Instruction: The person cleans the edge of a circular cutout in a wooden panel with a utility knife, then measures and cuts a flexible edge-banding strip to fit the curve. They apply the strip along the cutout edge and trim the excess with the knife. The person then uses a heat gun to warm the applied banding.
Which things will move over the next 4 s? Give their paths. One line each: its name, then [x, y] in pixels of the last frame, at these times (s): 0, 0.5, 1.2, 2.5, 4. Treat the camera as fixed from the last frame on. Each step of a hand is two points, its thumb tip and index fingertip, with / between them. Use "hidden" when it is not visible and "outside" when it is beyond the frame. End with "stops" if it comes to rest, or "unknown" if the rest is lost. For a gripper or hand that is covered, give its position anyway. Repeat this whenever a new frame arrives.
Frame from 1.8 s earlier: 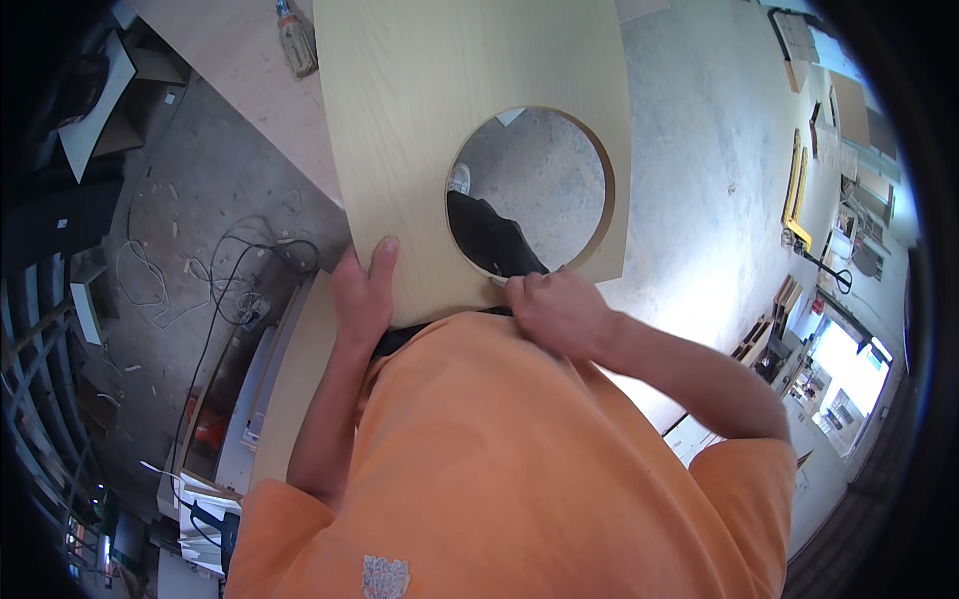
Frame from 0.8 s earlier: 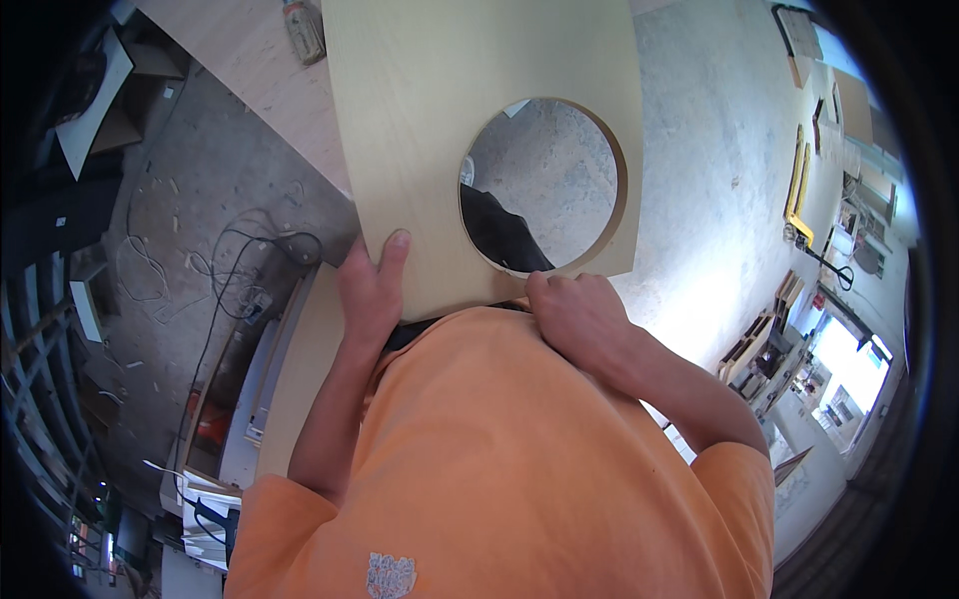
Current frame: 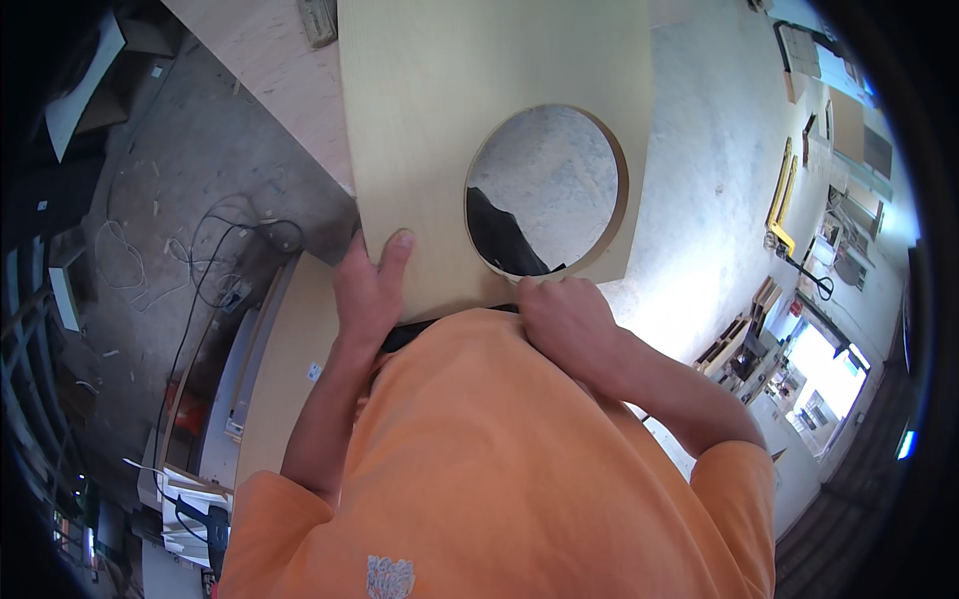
light wooden panel with circular cutout: [491, 78] [493, 77] [498, 74] [497, 79] [496, 33]
black-handled utility knife: [554, 273] [581, 285] [552, 269] [552, 272] outside
right hand: [536, 313]/[540, 311] [547, 289]/[549, 288] [535, 303]/[540, 302] [546, 291]/[552, 290] [508, 266]/[527, 257]

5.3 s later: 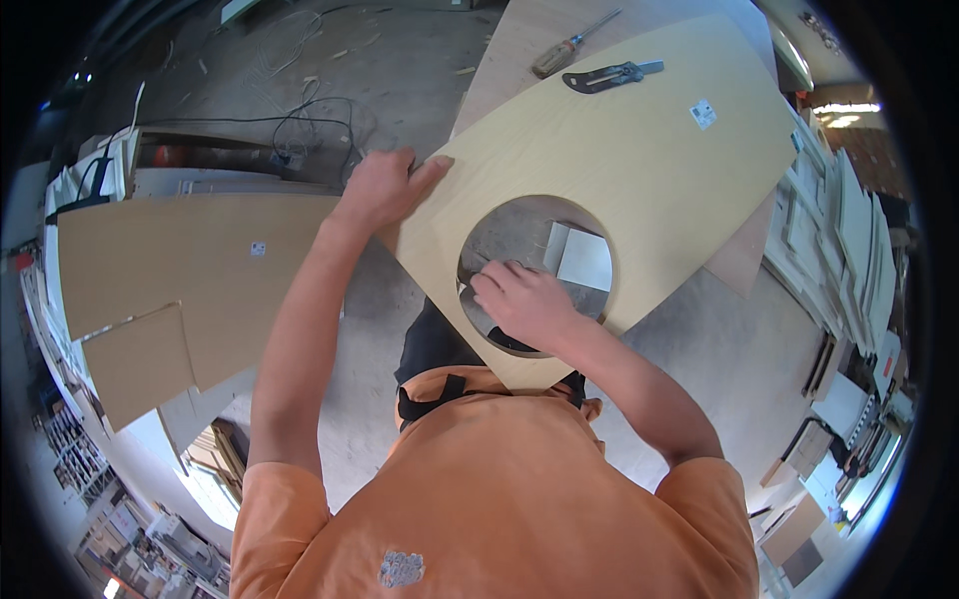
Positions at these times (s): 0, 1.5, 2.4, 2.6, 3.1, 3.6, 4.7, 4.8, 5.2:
light wooden panel with circular cutout: [614, 172] [608, 169] [603, 174] [599, 183] [596, 200] [595, 200] [582, 201] [584, 199] [589, 196]
black-handled utility knife: [611, 76] [611, 76] [641, 98] [658, 145] [504, 326] [481, 326] [487, 320] stops
left hand: [445, 167]/[406, 178] [415, 247]/[432, 277] [402, 251]/[416, 283] [332, 188]/[339, 217] [468, 171]/[416, 181] [470, 167]/[423, 186] [469, 169]/[445, 181] [470, 166]/[442, 182] [468, 169]/[435, 185]
right hand: [488, 295]/[488, 289] [484, 298]/[485, 294] [629, 79]/[655, 83] [642, 125]/[659, 127] [495, 339]/[511, 340] [475, 350]/[480, 348] [486, 345]/[490, 338] [485, 345]/[489, 339] [481, 346]/[483, 345]

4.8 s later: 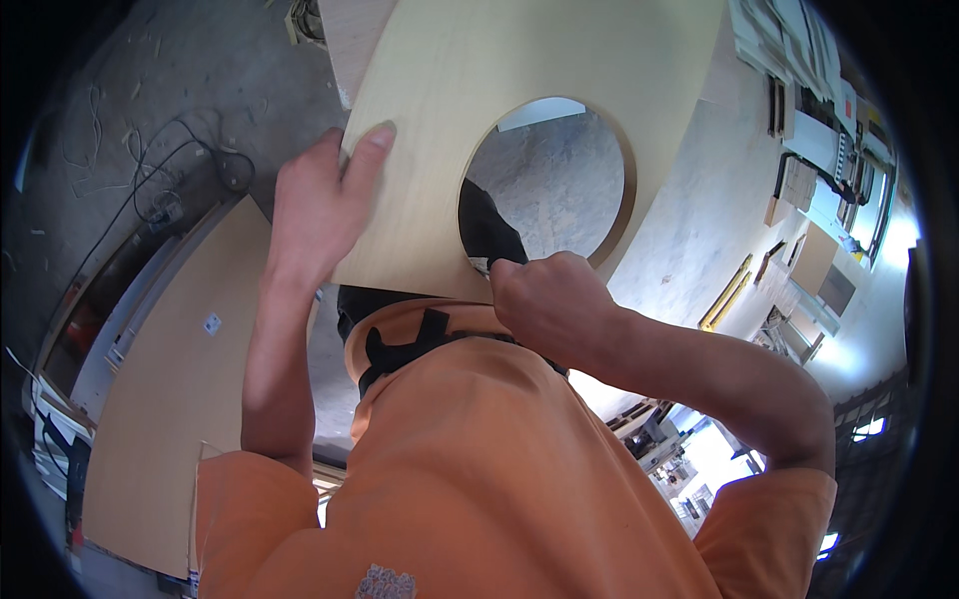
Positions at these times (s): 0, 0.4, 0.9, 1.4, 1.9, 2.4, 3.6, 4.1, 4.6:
light wooden panel with circular cutout: [536, 75] [544, 71] [542, 68] [540, 70] [578, 35] [561, 69] [570, 78] [566, 75] [556, 80]
black-handled utility knife: [509, 276] [510, 280] [507, 280] [512, 275] [596, 104] outside stops
thin beige edge-banding strip: hidden hidden hidden hidden hidden [460, 268] [450, 254] [441, 250] [514, 262]
left hand: [387, 125]/[355, 156] [384, 129]/[349, 165] [385, 127]/[353, 166] [388, 129]/[358, 158] [378, 134]/[353, 157] [269, 295]/[315, 299] [367, 256]/[401, 261] [371, 256]/[397, 260] [367, 256]/[391, 266]
right hand: [523, 301]/[527, 296] [524, 311]/[525, 308] [509, 308]/[514, 305] [527, 296]/[530, 288] [593, 118]/[606, 122] [492, 245]/[479, 242] [469, 254]/[476, 234] [472, 235]/[470, 228] [552, 236]/[550, 228]

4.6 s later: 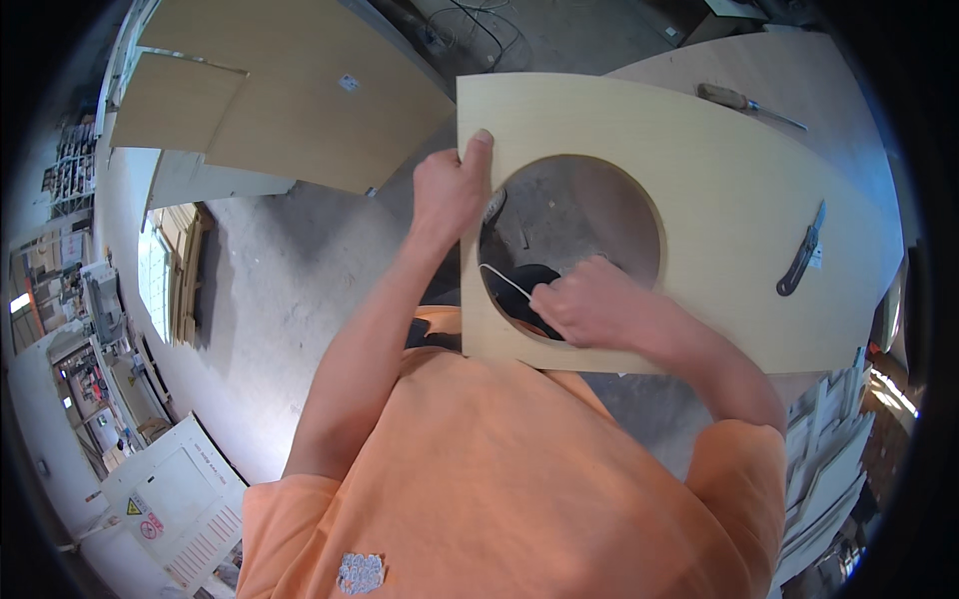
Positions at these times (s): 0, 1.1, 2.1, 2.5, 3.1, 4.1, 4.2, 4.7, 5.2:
light wooden panel with circular cutout: [683, 228] [700, 225] [715, 216] [718, 196] [704, 146] [707, 122] [710, 130] [724, 84] [717, 85]
thin beige edge-banding strip: [509, 283] [517, 299] outside outside outside outside outside outside outside
wooden-handled screwdriver: [742, 103] [742, 103] [742, 103] [742, 103] [741, 54] [827, 132] [836, 161] [847, 141] [847, 141]
left hand: [492, 137]/[472, 178] [484, 278]/[486, 306] [466, 203]/[460, 244] [440, 110]/[434, 143] [504, 20]/[475, 52] outside outside outside outside
right hand: [551, 301]/[556, 298] [509, 268]/[508, 263] [568, 340]/[593, 311] [529, 276]/[562, 255] [731, 47]/[724, 30] [833, 145]/[836, 141] [842, 171]/[846, 171] outside/[562, 4] outside/[587, 6]

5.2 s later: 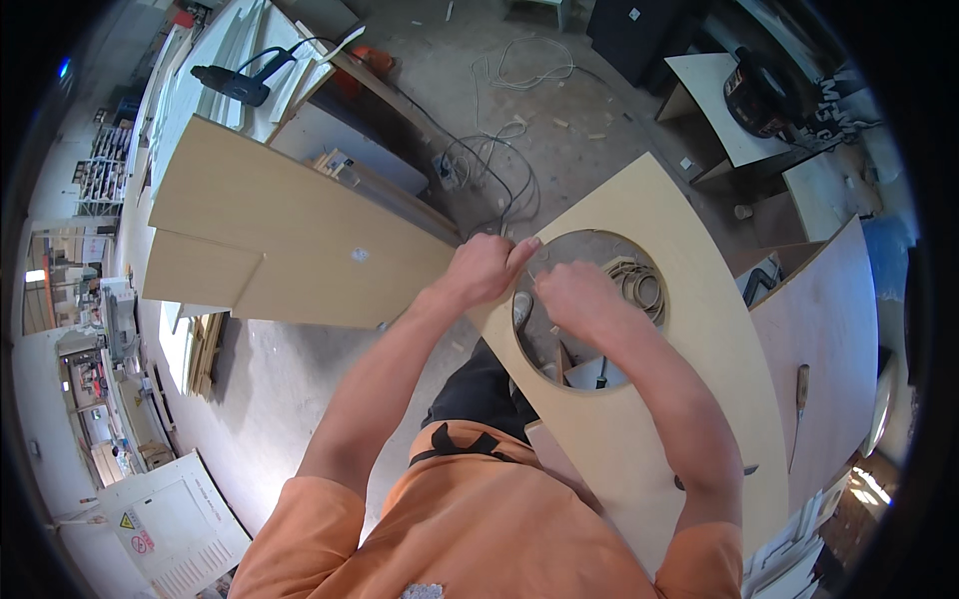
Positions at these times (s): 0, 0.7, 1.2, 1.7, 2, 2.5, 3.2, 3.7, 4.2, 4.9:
light wooden panel with circular cutout: [659, 382] [686, 377] [698, 398] [698, 398] [698, 398] [698, 398] [706, 404] [706, 414] stops
thin beige edge-banding strip: [535, 280] [584, 356] [600, 349] [600, 349] [600, 366] [598, 362] [598, 350] [609, 343] [618, 351] [761, 281]
left hand: [535, 240]/[503, 267] [579, 226]/[536, 241] [468, 220]/[469, 256] [569, 251]/[548, 243] [571, 347]/[586, 341] [547, 315]/[569, 308] [580, 301]/[586, 306] [578, 311]/[587, 310] [598, 317]/[605, 309] [733, 212]/[740, 207]
right hand: [549, 291]/[555, 294] [625, 402]/[626, 396] [654, 339]/[670, 321] [509, 383]/[530, 365] [504, 349]/[508, 359] [544, 396]/[544, 362] [560, 301]/[522, 324] [563, 314]/[539, 324] [560, 318]/[538, 326] [558, 323]/[530, 336]

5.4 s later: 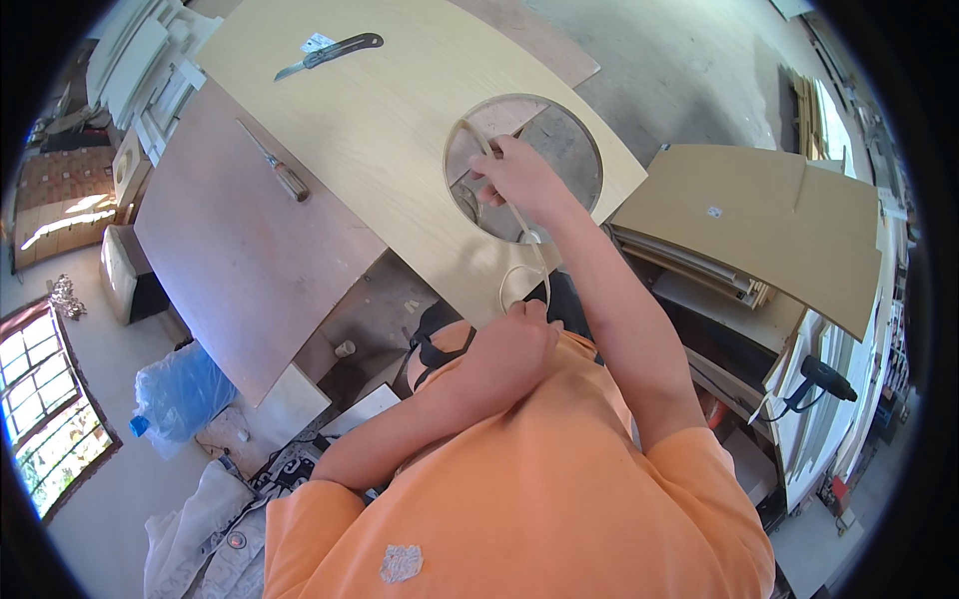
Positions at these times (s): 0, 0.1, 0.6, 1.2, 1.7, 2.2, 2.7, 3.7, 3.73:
light wooden panel with circular cutout: [412, 112] [412, 112] [426, 105] [416, 106] [420, 94] [422, 109] [417, 109] [415, 135] [415, 136]
thin beige edge-banding strip: [524, 240] [536, 236] [566, 206] [624, 245] [636, 201] [580, 135] [564, 125] [516, 132] [514, 132]
left hand: [560, 341]/[536, 334] [562, 322]/[542, 305] [476, 108]/[442, 72] [457, 112]/[433, 69] [458, 111]/[438, 74] [460, 123]/[423, 102] [460, 310]/[477, 321] [439, 368]/[457, 365] [440, 369]/[457, 365]
right hand: [476, 160]/[487, 164] [487, 152]/[495, 164] [492, 154]/[508, 165] [650, 249]/[657, 245] [681, 210]/[681, 207] [502, 206]/[482, 192] [495, 206]/[489, 205] [476, 251]/[471, 249] [477, 254]/[473, 249]

